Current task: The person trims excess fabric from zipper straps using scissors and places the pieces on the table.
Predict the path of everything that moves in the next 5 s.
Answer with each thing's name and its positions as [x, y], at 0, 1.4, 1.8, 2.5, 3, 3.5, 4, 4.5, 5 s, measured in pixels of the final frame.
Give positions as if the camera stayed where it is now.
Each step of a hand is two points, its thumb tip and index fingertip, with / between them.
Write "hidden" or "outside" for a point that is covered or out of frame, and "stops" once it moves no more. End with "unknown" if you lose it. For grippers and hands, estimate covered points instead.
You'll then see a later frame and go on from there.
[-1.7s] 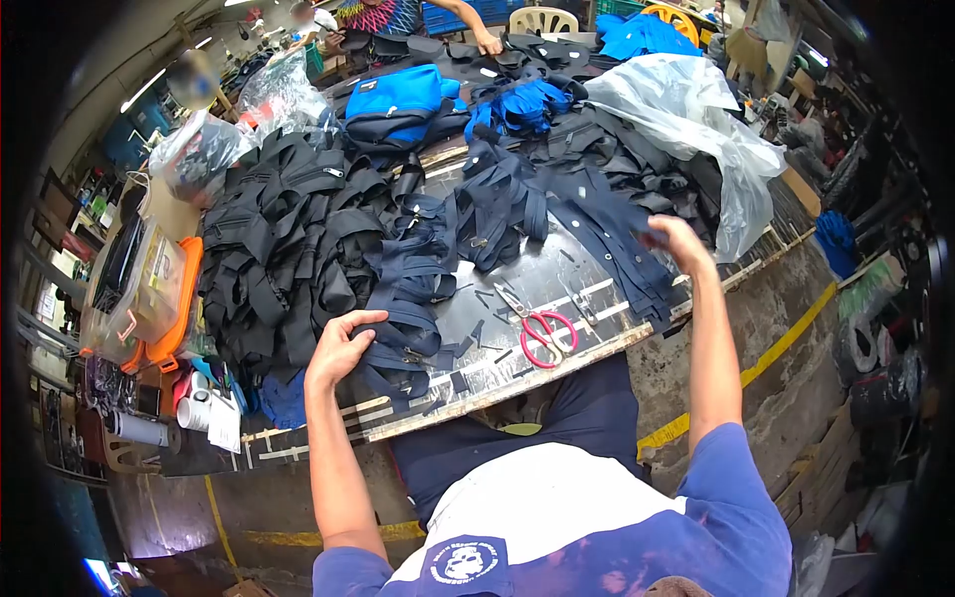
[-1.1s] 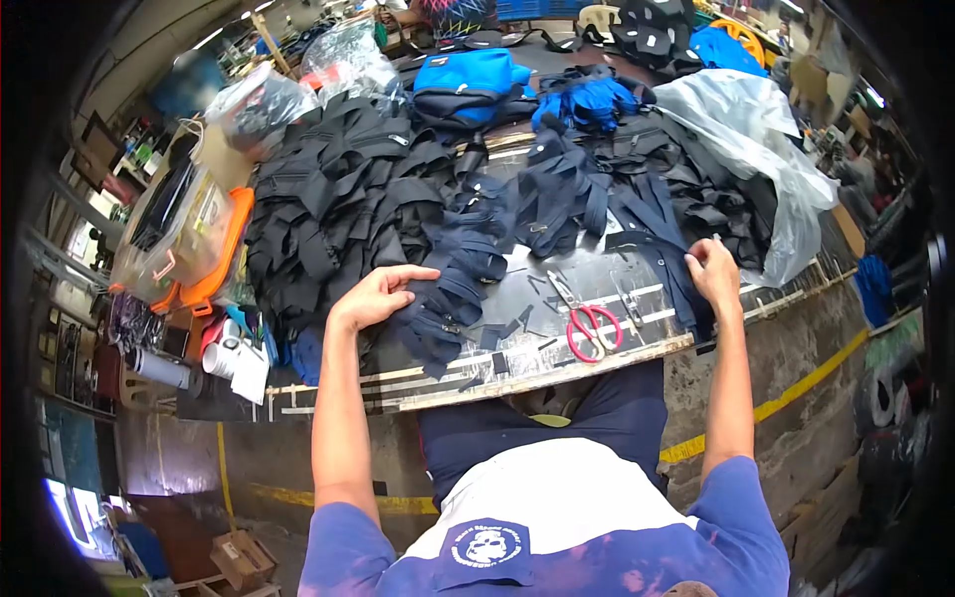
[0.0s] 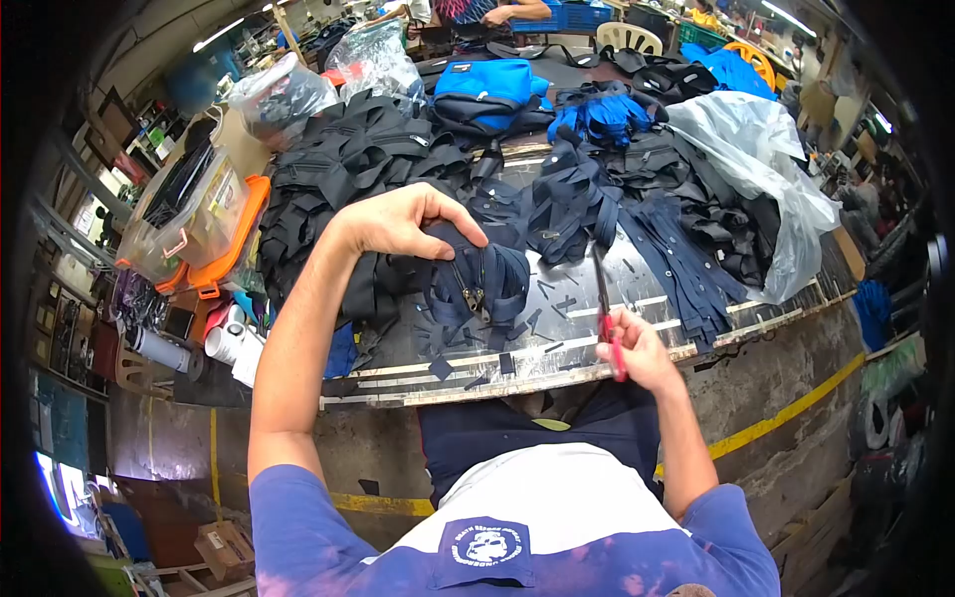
red-handled scissors: [606, 316] [545, 334] [548, 339] [566, 319] [596, 256] [597, 248] [579, 347] [562, 337] [564, 338]
navy zipper strap: [455, 276] [495, 303] [498, 309] [503, 306] [540, 289] [549, 296] [534, 279] [533, 297] [538, 301]
bunch of navy zipper straps: [480, 291] [499, 313] [503, 315] [497, 311] [513, 296] stops
left hand: [446, 256]/[486, 242] [511, 284]/[551, 247] [512, 297]/[552, 257] [518, 292]/[552, 229] [519, 264]/[536, 208] [522, 277]/[549, 269] [507, 262]/[539, 244] [525, 283]/[558, 264] [527, 292]/[561, 271]
right hand: [600, 346]/[599, 333] [525, 349]/[553, 372] [531, 353]/[544, 372] [537, 340]/[551, 329] [554, 282]/[576, 266] [560, 278]/[580, 262] [575, 368]/[583, 364] [552, 357]/[562, 354] [554, 359]/[567, 360]

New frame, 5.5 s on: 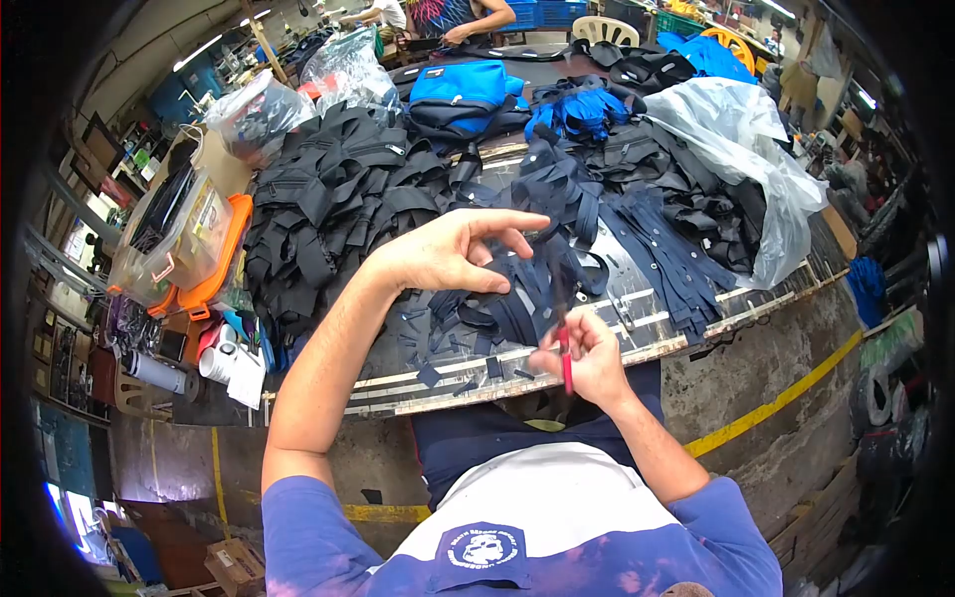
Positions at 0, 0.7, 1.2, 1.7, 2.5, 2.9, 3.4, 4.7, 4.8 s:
red-handled scissors: [563, 328] [574, 265] [554, 306] [554, 303] [560, 299] [562, 325] [567, 319] [596, 325] [598, 313]
navy zipper strap: [519, 298] [536, 287] [526, 293] [528, 298] [528, 303] [483, 255] [609, 340] hidden hidden
bunch of navy zipper straps: [467, 313] [467, 313] [467, 313] [467, 313] [467, 313] [467, 313] [467, 313] [480, 222] [460, 216]
left hand: [506, 293]/[545, 244] [524, 237]/[526, 239] [527, 232]/[528, 238] [530, 235]/[531, 240] [525, 244]/[527, 247] [492, 218]/[481, 176] [578, 391]/[592, 339] [440, 189]/[429, 187] [429, 186]/[422, 184]
right hand: [535, 355]/[554, 340] [551, 273]/[546, 276] [541, 324]/[545, 316] [534, 315]/[546, 318] [540, 318]/[559, 323] [574, 327]/[593, 322] [640, 284]/[646, 308] [603, 332]/[602, 317] [607, 325]/[607, 311]

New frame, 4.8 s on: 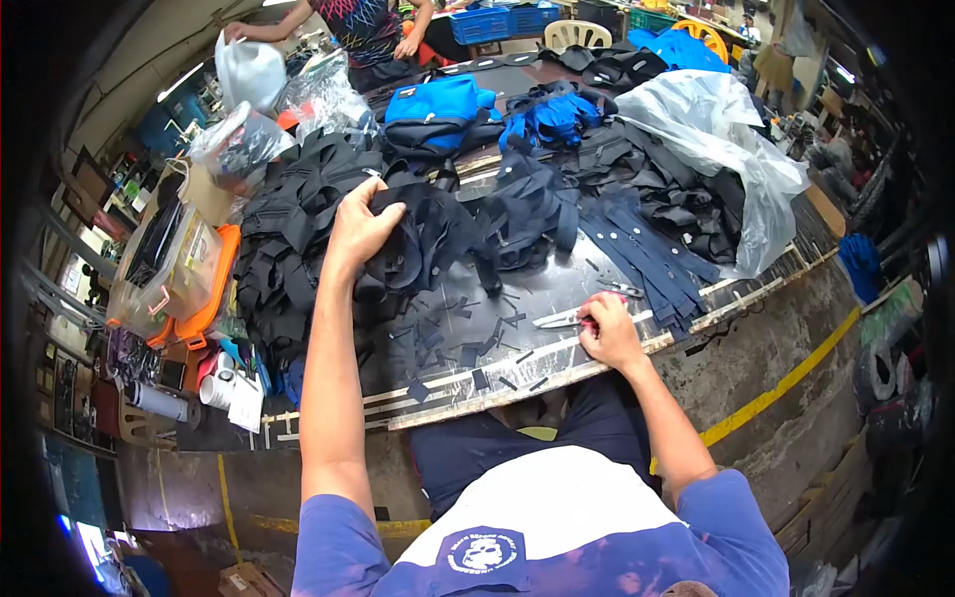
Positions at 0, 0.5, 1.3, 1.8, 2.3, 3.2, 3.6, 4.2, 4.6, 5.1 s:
red-handled scissors: [576, 318] [585, 311] [585, 311] [575, 311] [581, 316] [515, 359] [519, 362] [531, 352] [543, 293] [545, 329]
navy zipper strap: hidden hidden [479, 313] [465, 332] [467, 325] [484, 333] [487, 334] [489, 337] [491, 328] [485, 320]
bunch of navy zipper straps: [430, 236] [416, 295] [438, 295] [434, 288] [436, 306] hidden hidden hidden [440, 345] [440, 345]
left hand: [400, 209]/[394, 207] [395, 252]/[392, 247] [457, 296]/[465, 275] [438, 330]/[458, 317] [439, 315]/[466, 289] [470, 329]/[500, 290] [471, 334]/[499, 293] [479, 336]/[509, 275] [465, 324]/[487, 284] [453, 307]/[479, 271]
right hand: [588, 328]/[586, 315] [478, 323]/[480, 289] [502, 301]/[501, 305] [596, 317]/[594, 306] [615, 324]/[612, 310] [506, 383]/[521, 382] [507, 382]/[524, 387] [511, 372]/[529, 368] [507, 321]/[523, 305] [524, 357]/[539, 348]

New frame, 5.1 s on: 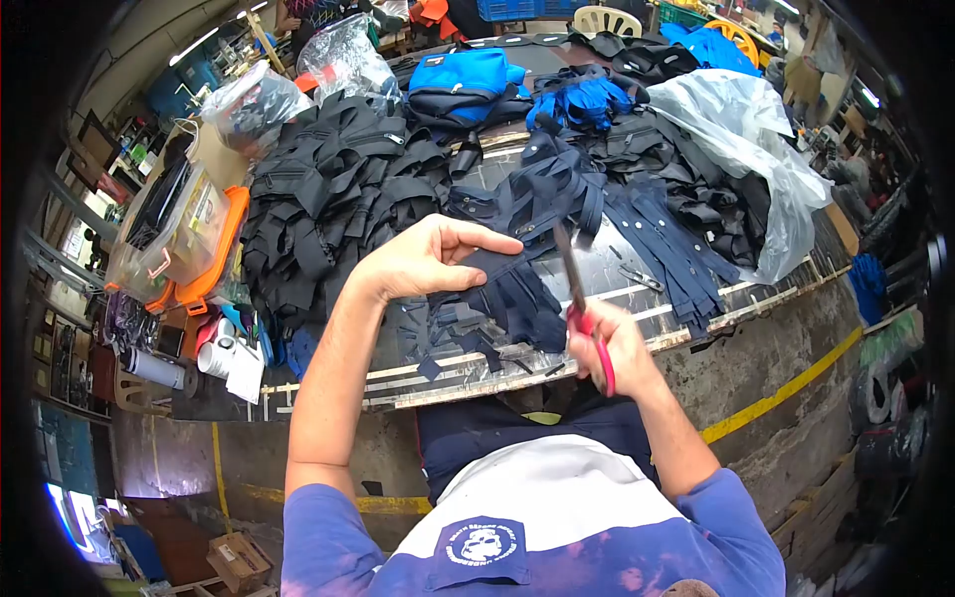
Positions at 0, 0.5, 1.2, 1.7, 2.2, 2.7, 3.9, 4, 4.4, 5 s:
red-handled scissors: [582, 316] [544, 344] [543, 346] [584, 303] [583, 270] [558, 318] [562, 318] [563, 318] [561, 311] [606, 296]
navy zipper strap: [519, 301] [513, 298] [514, 310] [513, 308] [520, 291] [532, 309] [537, 317] [538, 317] [539, 320] [585, 319]
left hand: [487, 285]/[515, 249] [500, 290]/[531, 251] [498, 303]/[536, 268] [521, 297]/[548, 225] [524, 249]/[525, 240] [523, 244]/[524, 246] [531, 257]/[532, 259] [535, 260]/[536, 262] [537, 264]/[539, 265] [581, 332]/[575, 290]
right hand: [556, 343]/[571, 335] [531, 363]/[545, 370] [530, 364]/[545, 371] [535, 330]/[556, 321] [552, 286]/[551, 293] [538, 328]/[523, 299] [535, 330]/[540, 324] [538, 328]/[540, 323] [538, 321]/[542, 330] [603, 306]/[603, 314]

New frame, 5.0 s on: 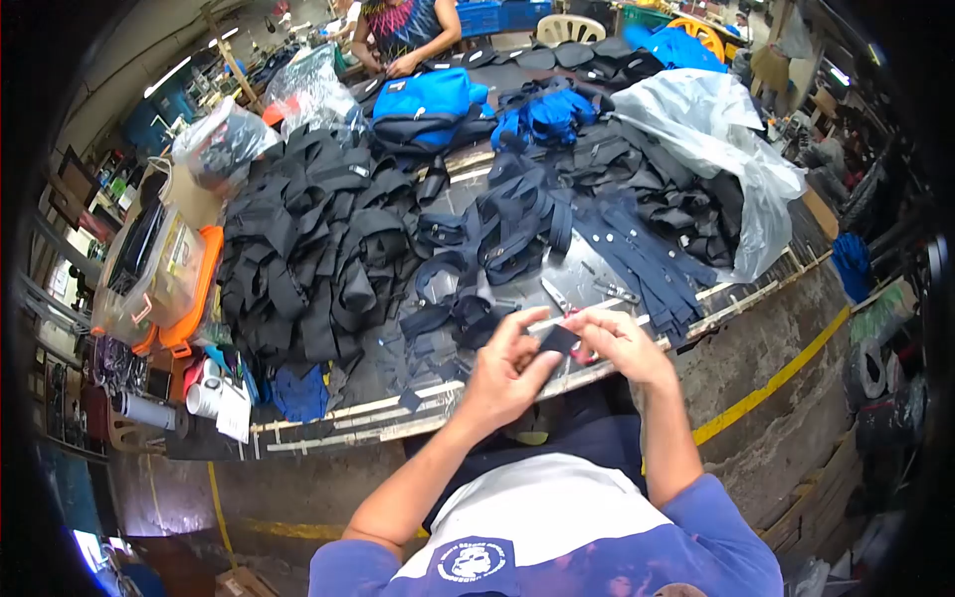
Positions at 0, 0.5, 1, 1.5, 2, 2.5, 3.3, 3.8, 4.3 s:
red-handled scissors: [570, 312] [570, 312] [570, 312] [570, 312] [570, 312] [571, 324] [540, 382] [522, 407] [517, 402]
navy zipper strap: [557, 343] [611, 276] [637, 269] [649, 261] [649, 261] hidden hidden hidden hidden
navy zipper strap: hidden hidden hidden hidden [416, 340] [410, 369] [454, 368] [478, 356] [487, 366]
bunch of navy zipper straps: [452, 306] [452, 306] [496, 314] [455, 300] [410, 324] [413, 343] [433, 318] hidden hidden
left hand: [552, 358]/[543, 316] [534, 365]/[538, 354] [472, 322]/[453, 305] [420, 278]/[411, 290] [394, 325]/[402, 305] [385, 355]/[399, 336] [443, 360]/[470, 339] [468, 352]/[495, 308] [480, 368]/[509, 327]
right hand: [572, 331]/[574, 337] [684, 181]/[675, 190] [702, 249]/[696, 250] [712, 150]/[701, 143] [674, 284]/[682, 280] [589, 338]/[603, 330] [534, 415]/[545, 403] [517, 428]/[530, 427] [509, 424]/[520, 421]

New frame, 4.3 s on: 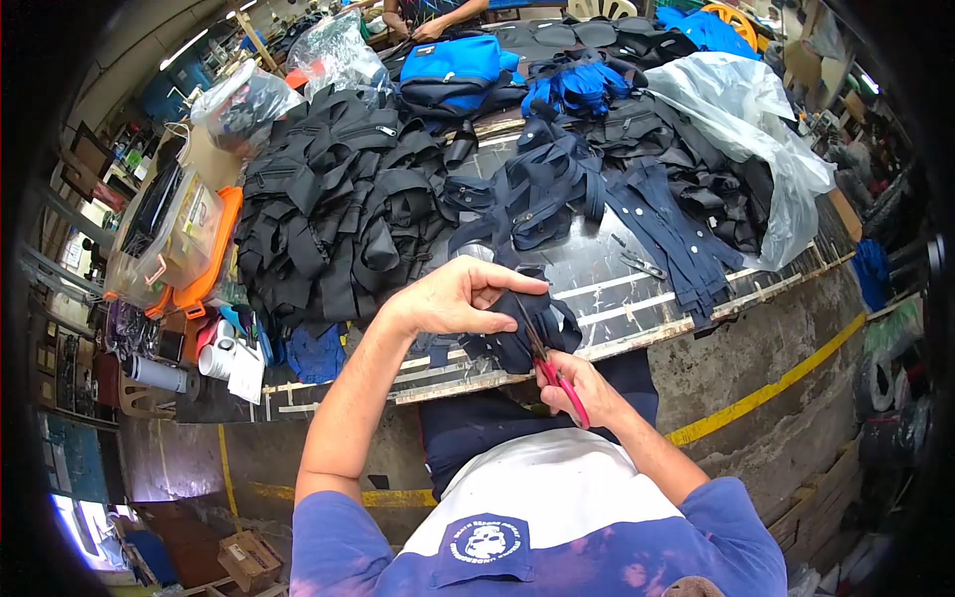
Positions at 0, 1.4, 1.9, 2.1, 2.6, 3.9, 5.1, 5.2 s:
red-handled scissors: [546, 366] [575, 279] [560, 353] [552, 354] [549, 352] [572, 274] [553, 317] [553, 316]
navy zipper strap: [515, 328] [519, 317] [500, 294] [502, 295] [513, 311] [526, 336] [530, 323] [530, 322]
looped navy zipper strap: [560, 321] hidden [584, 283] stops
left hand: [508, 330]/[539, 289] [488, 306]/[521, 273] [477, 294]/[511, 258] [481, 297]/[518, 258] [498, 319]/[539, 275] [510, 248]/[515, 242] [526, 257]/[526, 260] [529, 260]/[529, 262]
right hand: [533, 391]/[544, 389] [536, 304]/[556, 290] [549, 376]/[572, 381] [538, 375]/[565, 381] [531, 370]/[561, 379] [539, 295]/[536, 289] [528, 329]/[535, 332] [530, 330]/[535, 325]

